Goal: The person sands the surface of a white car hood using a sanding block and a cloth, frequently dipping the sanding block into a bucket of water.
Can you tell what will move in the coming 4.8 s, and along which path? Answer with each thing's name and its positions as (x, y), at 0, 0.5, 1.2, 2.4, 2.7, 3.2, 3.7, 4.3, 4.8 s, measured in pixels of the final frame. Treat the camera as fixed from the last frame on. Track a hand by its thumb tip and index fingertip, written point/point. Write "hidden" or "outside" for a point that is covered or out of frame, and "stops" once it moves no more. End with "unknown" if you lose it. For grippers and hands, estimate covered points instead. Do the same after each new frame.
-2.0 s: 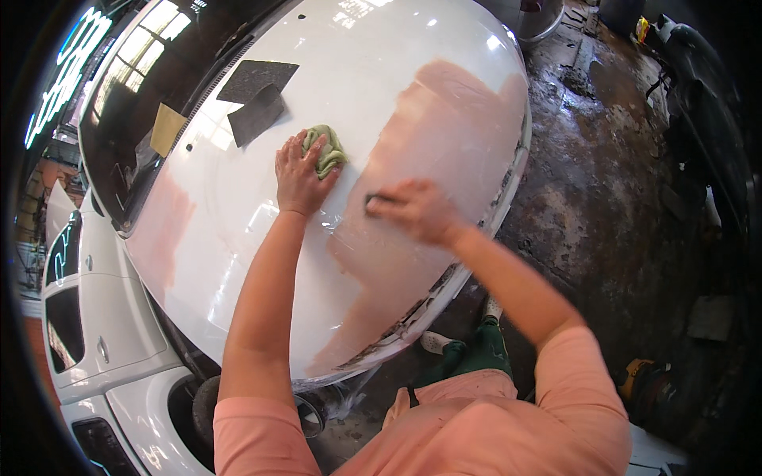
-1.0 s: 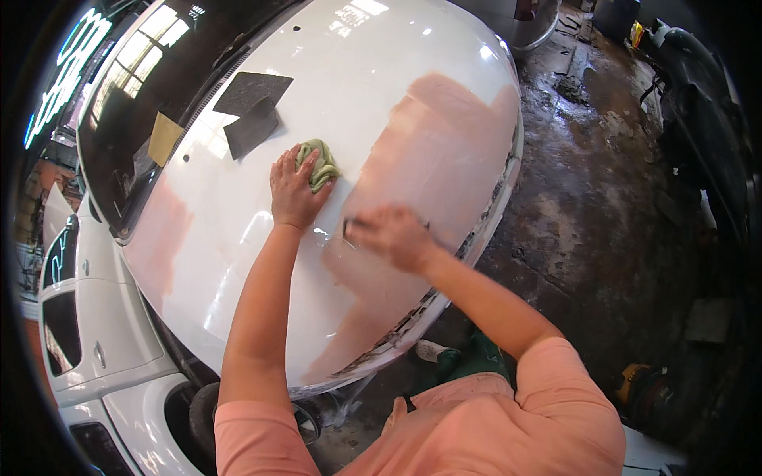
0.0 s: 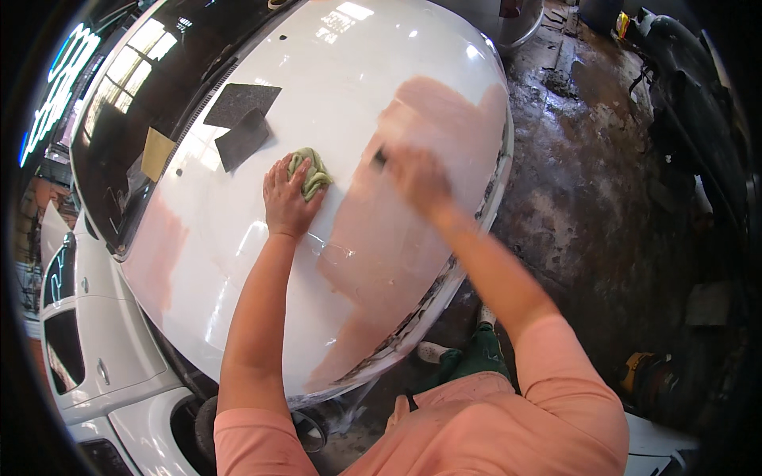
black sanding block: (382, 158) (429, 117) (377, 246) (428, 172) (400, 206) (428, 161) (426, 171) (358, 262) (375, 212)
green cloth: (308, 171) (320, 166) (307, 176) (324, 165) (320, 159) (344, 148) (352, 146) (317, 160) (319, 155)
left hand: (321, 188)/(310, 158) (327, 185)/(316, 156) (316, 192)/(305, 164) (332, 182)/(326, 157) (338, 175)/(330, 152) (353, 166)/(346, 145) (356, 166)/(348, 146) (327, 176)/(321, 154) (335, 170)/(331, 147)
right hand: (393, 168)/(394, 154) (419, 143)/(423, 132) (383, 246)/(384, 222) (418, 144)/(439, 124) (402, 163)/(416, 138) (419, 138)/(435, 118) (418, 145)/(434, 122) (356, 208)/(367, 179) (374, 166)/(384, 140)

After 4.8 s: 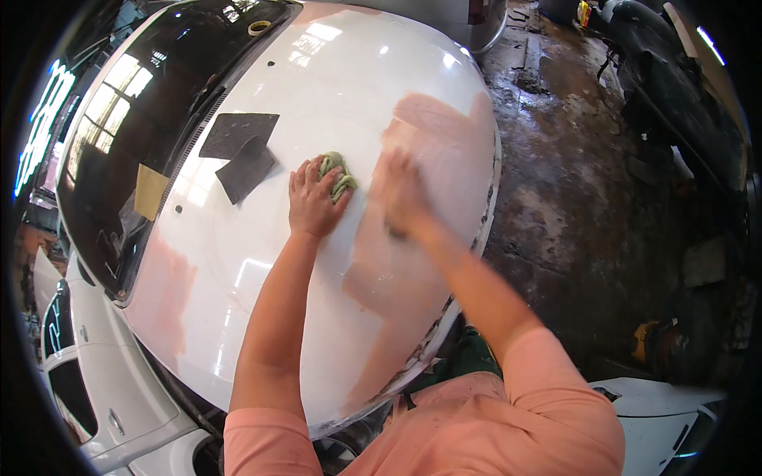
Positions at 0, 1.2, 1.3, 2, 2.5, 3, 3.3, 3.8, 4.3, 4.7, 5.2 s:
black sanding block: (394, 226) (398, 289) (405, 281) (460, 192) (456, 208) (447, 232) (475, 213) (481, 195) (469, 188) stops
green cloth: (335, 175) (335, 177) (332, 179) (363, 164) (356, 167) (352, 169) (357, 164) (354, 166) (355, 166) (356, 164) (350, 167)
left hand: (353, 188)/(346, 166) (342, 193)/(337, 169) (344, 192)/(339, 168) (365, 183)/(360, 160) (361, 186)/(353, 163) (356, 187)/(347, 164) (360, 184)/(353, 160) stops
right hand: (390, 182)/(395, 155) (403, 237)/(412, 208) (408, 227)/(418, 198) (454, 169)/(468, 147) (446, 184)/(458, 161) (439, 204)/(449, 179) (459, 190)/(469, 166) (470, 180)/(480, 157) (464, 168)/(480, 149) (462, 171)/(475, 149) (470, 176)/(482, 152)

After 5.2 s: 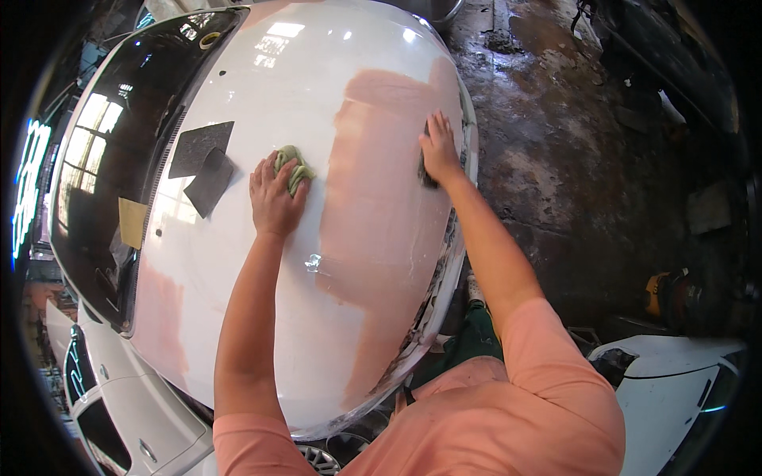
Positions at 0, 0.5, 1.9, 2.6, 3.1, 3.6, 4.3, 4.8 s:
black sanding block: (426, 167) (443, 160) hidden (451, 106) (380, 229) (402, 159) (366, 286) (362, 243)
green cloth: (292, 169) (301, 163) (270, 202) (270, 202) (270, 202) (279, 220) (278, 207) (272, 200)
left hand: (306, 180)/(297, 158) (302, 181)/(294, 159) (548, 130)/(545, 130) (450, 104)/(431, 121) (384, 218)/(375, 239) (401, 157)/(392, 169) (365, 259)/(357, 278) (378, 224)/(368, 238)
right hand: (421, 150)/(428, 122) (422, 142)/(431, 117) (589, 135)/(586, 111) (449, 80)/(418, 77) (309, 187)/(267, 199) (299, 222)/(280, 226) (295, 202)/(266, 211) (292, 200)/(259, 211)

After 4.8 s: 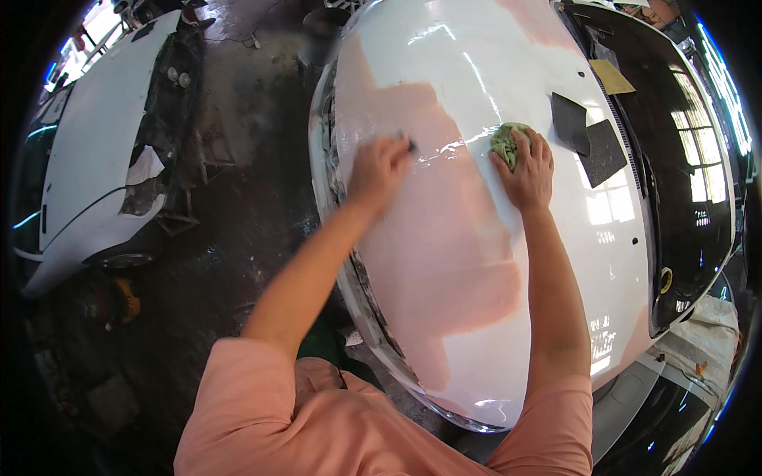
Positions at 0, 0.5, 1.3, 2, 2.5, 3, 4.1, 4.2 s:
black sanding block: (408, 146) (430, 190) (397, 114) (429, 234) (409, 210) (397, 174) (376, 144) (397, 167)
left hand: (404, 174)/(405, 154) (419, 205)/(423, 183) (406, 140)/(404, 122) (421, 239)/(429, 221) (403, 226)/(408, 206) (396, 193)/(395, 172) (380, 154)/(374, 137) (390, 183)/(386, 163)

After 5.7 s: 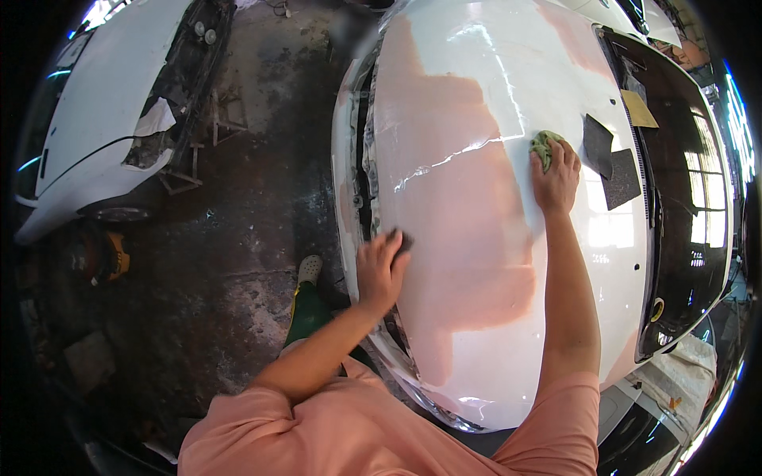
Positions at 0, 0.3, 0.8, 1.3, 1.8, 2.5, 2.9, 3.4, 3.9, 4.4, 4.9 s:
black sanding block: (400, 243) (373, 143) (380, 158) (402, 166) (439, 161) (463, 179) (466, 227) (466, 202) (434, 143) (465, 131) (461, 111)
left hand: (403, 239)/(397, 219) (380, 158)/(369, 144) (383, 171)/(374, 154) (397, 180)/(392, 161) (434, 180)/(432, 159) (454, 193)/(461, 170) (460, 223)/(467, 202) (459, 204)/(465, 185) (431, 157)/(440, 139) (452, 145)/(465, 132) (462, 129)/(473, 115)
right hand: (536, 155)/(552, 139) (528, 149)/(545, 132) (528, 149)/(544, 132) (529, 154)/(535, 137) (528, 150)/(535, 138) (522, 145)/(530, 135) (521, 146)/(531, 134) (523, 145)/(533, 133) (517, 144)/(527, 129) (526, 148)/(566, 140) (529, 256)/(559, 270)

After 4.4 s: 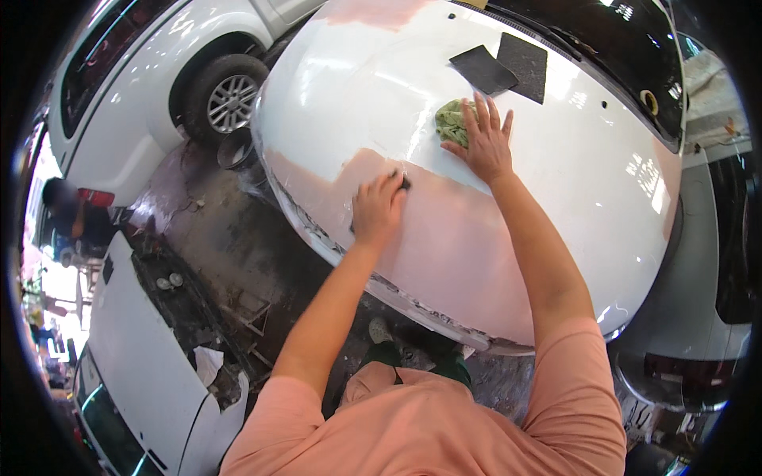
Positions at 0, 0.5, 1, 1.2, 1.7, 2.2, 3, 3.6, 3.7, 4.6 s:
black sanding block: (398, 184) (380, 174) (384, 179) (373, 233) (384, 205) (380, 192) (374, 228) (389, 175) (392, 201) (408, 221)
left hand: (401, 203)/(398, 185) (395, 186)/(390, 168) (394, 196)/(388, 175) (386, 234)/(380, 216) (390, 217)/(388, 198) (400, 196)/(401, 176) (384, 231)/(380, 214) (405, 183)/(404, 164) (401, 209)/(401, 190) (411, 225)/(411, 207)
right hand: (444, 144)/(460, 105) (526, 203)/(556, 186) stops

